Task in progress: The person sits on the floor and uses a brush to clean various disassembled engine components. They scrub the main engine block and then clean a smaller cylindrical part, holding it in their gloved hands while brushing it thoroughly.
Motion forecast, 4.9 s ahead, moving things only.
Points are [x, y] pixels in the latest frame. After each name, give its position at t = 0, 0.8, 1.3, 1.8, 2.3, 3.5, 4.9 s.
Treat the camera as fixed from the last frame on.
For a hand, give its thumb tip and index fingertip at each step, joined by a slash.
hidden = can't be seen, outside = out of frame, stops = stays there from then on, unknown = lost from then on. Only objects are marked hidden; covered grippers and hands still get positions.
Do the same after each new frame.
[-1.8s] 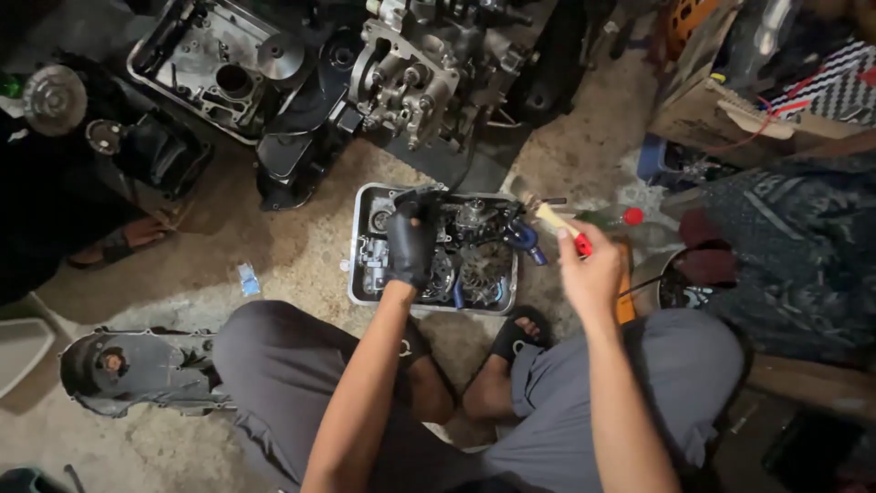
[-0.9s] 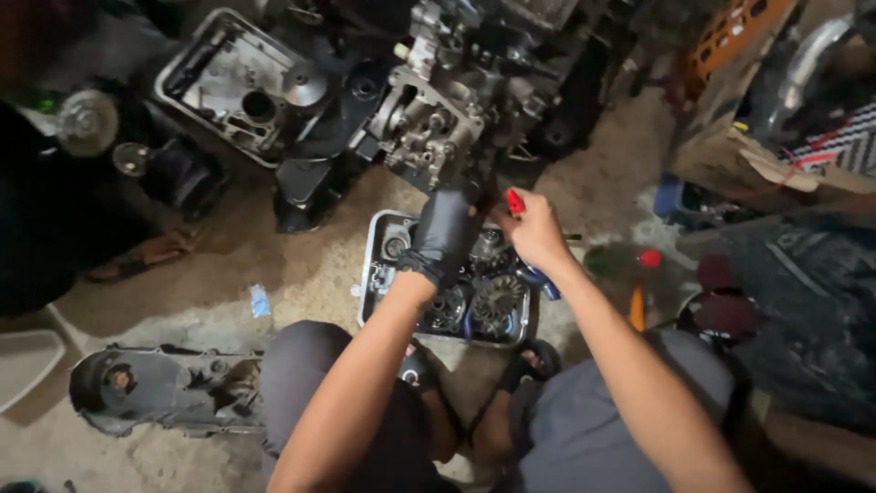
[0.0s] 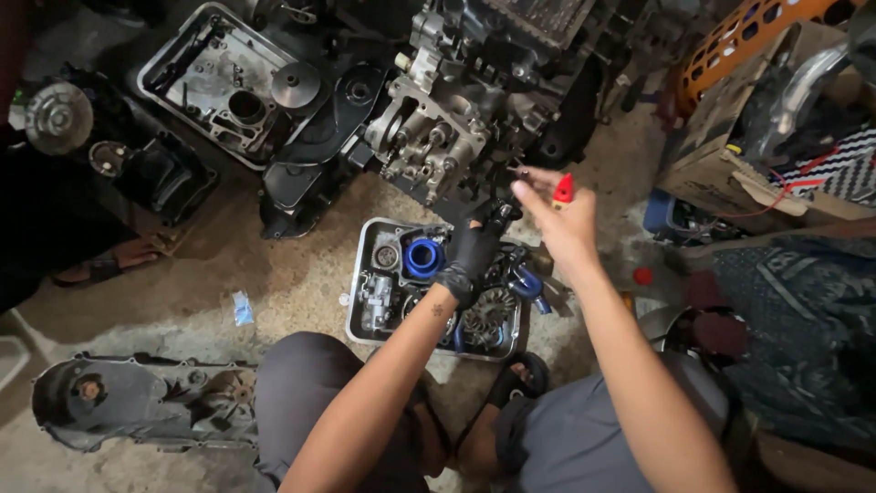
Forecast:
paintbrush with red-tipped wooden handle: [561, 194] [569, 206] [528, 204] [539, 207] [551, 217] [559, 254] [546, 250]
black cable with cylindrical cap: [504, 214] [489, 193] [458, 223] [452, 235] [464, 240] [466, 221] [460, 237]
left hand: [513, 206]/[516, 202] [489, 194]/[494, 197] [463, 249]/[449, 223] [439, 246]/[438, 251] [457, 231]/[460, 235] [455, 203]/[453, 199] [473, 244]/[458, 223]
right hand: [515, 188]/[522, 173] [601, 166]/[570, 191] [524, 212]/[521, 199] [525, 208]/[527, 200] [564, 203]/[556, 215] [550, 252]/[552, 255] [585, 251]/[560, 261]

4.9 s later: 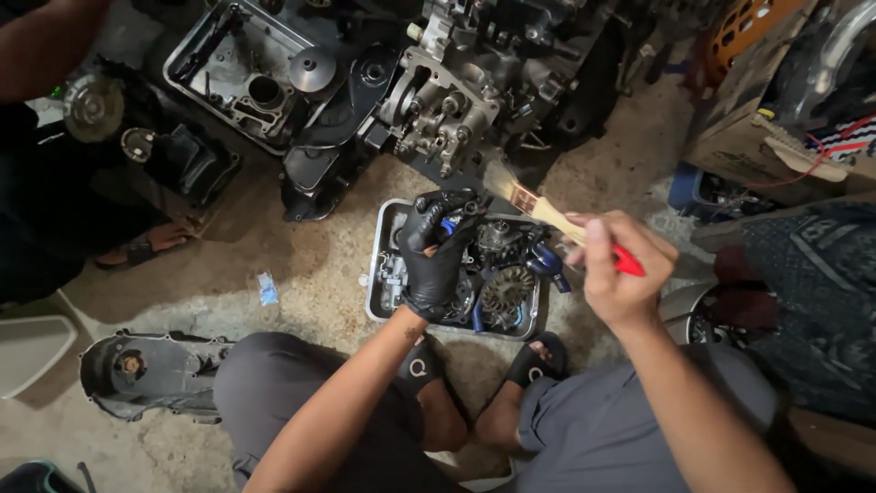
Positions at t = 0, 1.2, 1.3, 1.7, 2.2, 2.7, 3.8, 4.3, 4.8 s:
paintbrush with red-tipped wooden handle: [554, 218] [538, 233] [548, 220] [539, 218] [571, 181] [562, 183] [506, 180] [536, 191] [572, 110]
black cable with cylindrical cap: [468, 208] [458, 211] [458, 208] [457, 211] [453, 207] [450, 206] [475, 212] stops
left hand: [483, 217]/[467, 196] [469, 210]/[470, 210] [463, 211]/[464, 211] [446, 207]/[448, 209] [442, 217]/[443, 217] [449, 205]/[449, 207] [438, 164]/[430, 160] [444, 176]/[440, 166] [442, 181]/[431, 171]
right hand: [593, 217]/[569, 229] [565, 210]/[548, 231] [580, 201]/[554, 219] [549, 204]/[545, 217] [596, 173]/[578, 186] [579, 177]/[570, 189] [505, 179]/[498, 164] [553, 171]/[540, 189] [584, 113]/[579, 110]

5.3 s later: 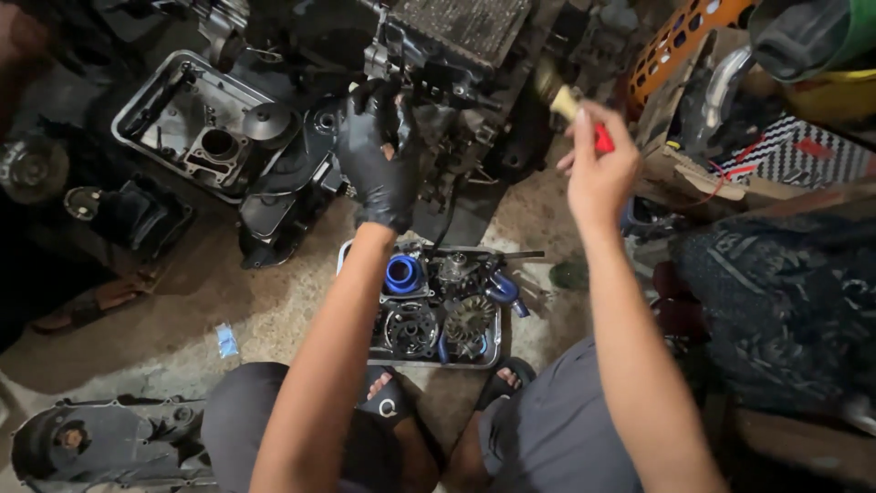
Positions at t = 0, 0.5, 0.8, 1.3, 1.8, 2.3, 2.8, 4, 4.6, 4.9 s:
paintbrush with red-tipped wooden handle: [571, 108] [561, 108] [595, 87] [566, 130] [567, 139] [553, 163] [543, 116] [546, 125] [589, 16] [579, 75]
left hand: [403, 108]/[399, 83] [374, 90]/[368, 90] [375, 95]/[372, 80] [367, 100]/[365, 88] [373, 89]/[379, 103] [354, 87]/[366, 90] [348, 80]/[331, 94] [360, 79]/[351, 98] [373, 90]/[368, 91] [371, 88]/[369, 97]
right hand: [579, 118]/[578, 105] [562, 118]/[557, 104] [606, 87]/[600, 78] [594, 124]/[574, 121] [597, 135]/[574, 131] [567, 137]/[559, 158] [546, 119]/[542, 108] [582, 115]/[558, 119] [589, 22]/[589, 6] [598, 67]/[585, 64]

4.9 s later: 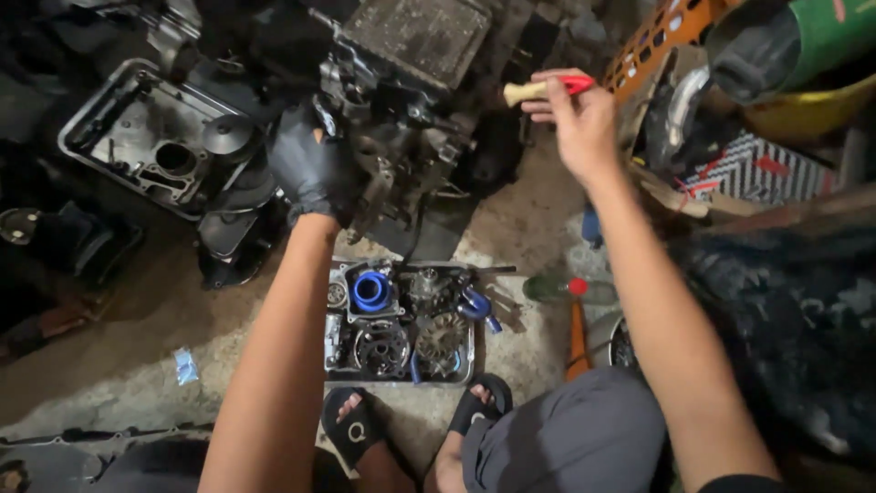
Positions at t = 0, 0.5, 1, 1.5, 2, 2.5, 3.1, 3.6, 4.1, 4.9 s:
paintbrush with red-tipped wooden handle: [534, 90] [525, 154] [530, 147] [497, 154] [504, 158] [492, 152] [506, 145] [498, 168] [501, 145] [503, 130]
left hand: [325, 105]/[325, 113] [324, 109]/[333, 124] [321, 107]/[323, 121] [320, 109]/[326, 124] [313, 108]/[320, 119] [306, 118]/[316, 123] [306, 112]/[314, 127] [310, 116]/[316, 131] [311, 106]/[319, 117] [322, 113]/[328, 127]
right hand: [551, 82]/[539, 78] [562, 146]/[543, 145] [560, 146]/[543, 139] [524, 142]/[509, 143] [517, 151]/[511, 152] [503, 166]/[503, 162] [516, 156]/[512, 158] [509, 172]/[503, 174] [510, 157]/[505, 156] [507, 150]/[507, 133]

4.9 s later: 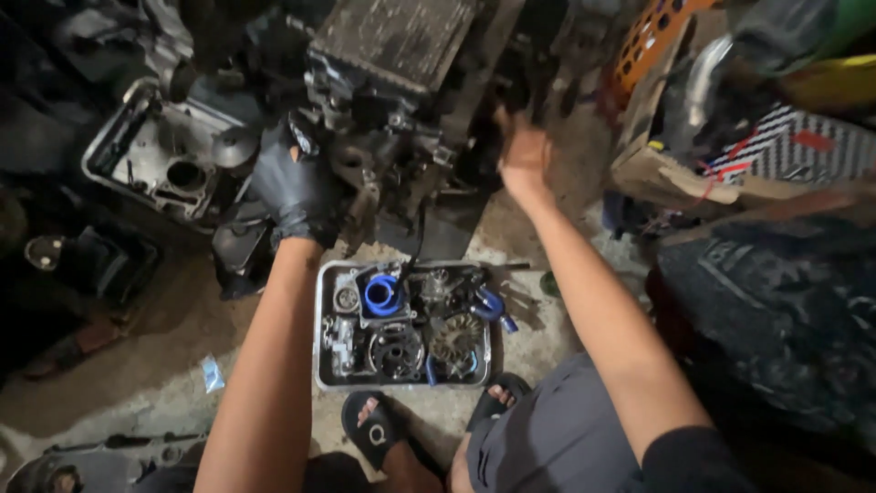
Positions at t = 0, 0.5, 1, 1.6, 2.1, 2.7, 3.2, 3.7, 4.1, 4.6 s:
paintbrush with red-tipped wooden handle: [504, 120] [515, 117] [499, 113] [523, 165] [474, 179] [403, 173] [446, 167] [430, 213] [428, 228] [435, 210]
left hand: [301, 127]/[311, 140] [300, 123]/[307, 140] [296, 121]/[300, 134] [308, 122]/[317, 140] [318, 126]/[319, 127] [315, 121]/[321, 126] [312, 120]/[322, 127] [314, 121]/[324, 128] [316, 123]/[327, 136] [312, 122]/[317, 124]
right hand: [509, 142]/[508, 124] [518, 129]/[524, 118] [497, 120]/[499, 115] [538, 173]/[536, 168] [478, 196]/[477, 182] [405, 184]/[399, 177] [462, 169]/[455, 163] [434, 214]/[425, 218] [428, 233]/[423, 228] [450, 225]/[442, 215]

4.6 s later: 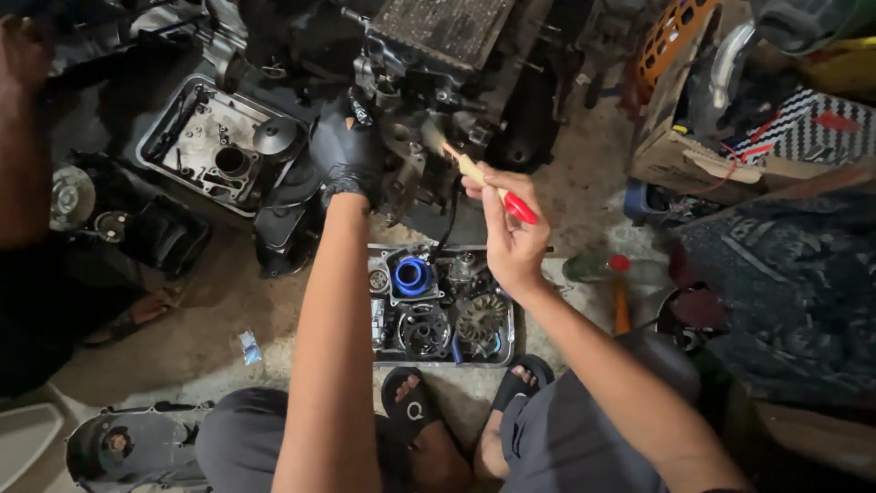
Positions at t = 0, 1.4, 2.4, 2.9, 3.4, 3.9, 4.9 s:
paintbrush with red-tipped wooden handle: [475, 173] [490, 180] [481, 175] [432, 131] [406, 119] [400, 119] [421, 136]
left hand: [354, 102]/[358, 106] [348, 97]/[354, 108] [350, 97]/[353, 104] [354, 101]/[359, 117] [362, 115]/[356, 116] [345, 91]/[356, 126] [337, 102]/[354, 116]
right hand: [489, 187]/[481, 178] [520, 178]/[507, 174] [493, 166]/[490, 164] [437, 121]/[434, 119] [408, 121]/[405, 114] [410, 124]/[404, 115] [420, 141]/[417, 141]

